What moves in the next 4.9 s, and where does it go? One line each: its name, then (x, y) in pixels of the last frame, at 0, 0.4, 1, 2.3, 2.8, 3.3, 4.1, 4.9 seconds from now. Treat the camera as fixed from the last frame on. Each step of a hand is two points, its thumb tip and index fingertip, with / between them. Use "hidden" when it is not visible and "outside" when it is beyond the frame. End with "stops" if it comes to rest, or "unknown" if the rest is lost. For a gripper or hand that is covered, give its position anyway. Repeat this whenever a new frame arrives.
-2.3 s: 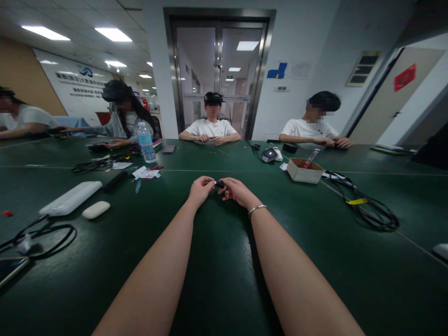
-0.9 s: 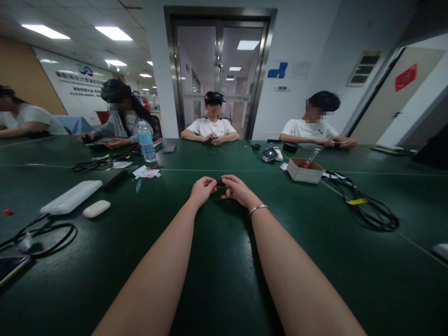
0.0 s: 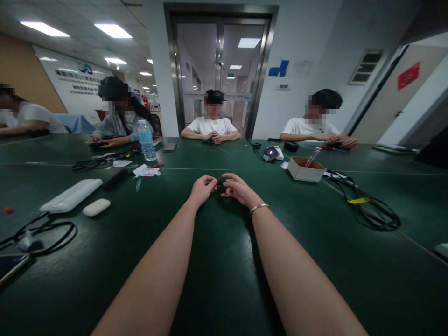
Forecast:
right hand: (223, 182)/(223, 178) (223, 180)/(223, 178) (222, 180)/(223, 177) (223, 181)/(223, 177) (224, 180)/(224, 178) (224, 185)/(223, 178) (215, 193)/(215, 186) (212, 191)/(218, 189)

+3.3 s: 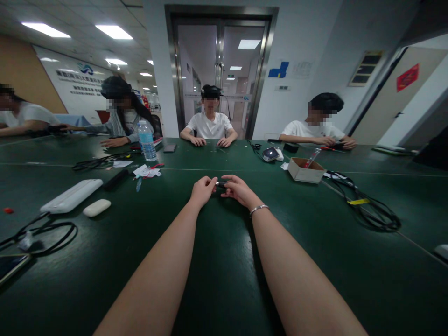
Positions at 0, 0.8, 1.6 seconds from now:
right hand: (224, 186)/(223, 178) (215, 193)/(215, 187) (212, 192)/(218, 189)

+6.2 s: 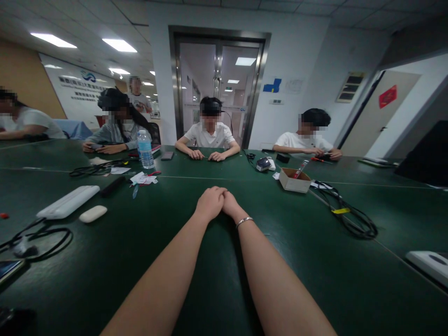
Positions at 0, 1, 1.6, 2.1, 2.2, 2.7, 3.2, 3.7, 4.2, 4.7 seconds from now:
left hand: (220, 194)/(227, 190) (216, 192)/(215, 193) (214, 189)/(213, 194) (211, 187)/(210, 195) (210, 186)/(209, 197) (208, 186)/(208, 198) (207, 185)/(208, 198) (210, 184)/(211, 195) (213, 187)/(213, 187) (211, 188)/(209, 194)

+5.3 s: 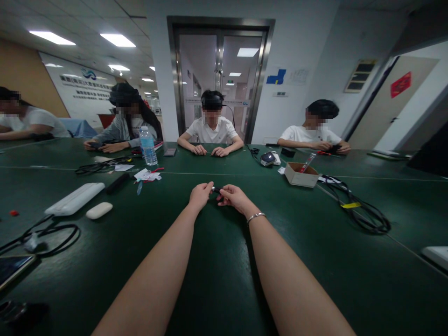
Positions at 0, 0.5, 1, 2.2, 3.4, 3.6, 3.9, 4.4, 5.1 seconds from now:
left hand: (212, 182)/(211, 192) (212, 182)/(212, 192) (215, 184)/(217, 184) stops
right hand: (218, 191)/(221, 191) (219, 188)/(222, 188) (221, 181)/(223, 189) (221, 182)/(222, 189) (220, 185)/(222, 188) (219, 187)/(221, 184) (218, 189)/(222, 183) (218, 192)/(221, 183) (218, 193)/(221, 180)

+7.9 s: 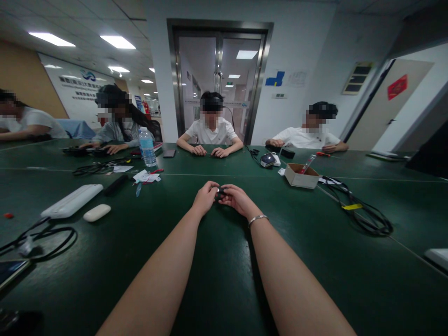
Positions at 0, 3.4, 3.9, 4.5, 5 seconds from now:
small black device with silver tip: (220, 191) (216, 193) (216, 193) (216, 192) (205, 183)
left hand: (215, 188)/(218, 187) (221, 194)/(224, 193) (222, 194)/(223, 193) (223, 194)/(220, 192) (214, 180)/(212, 183)

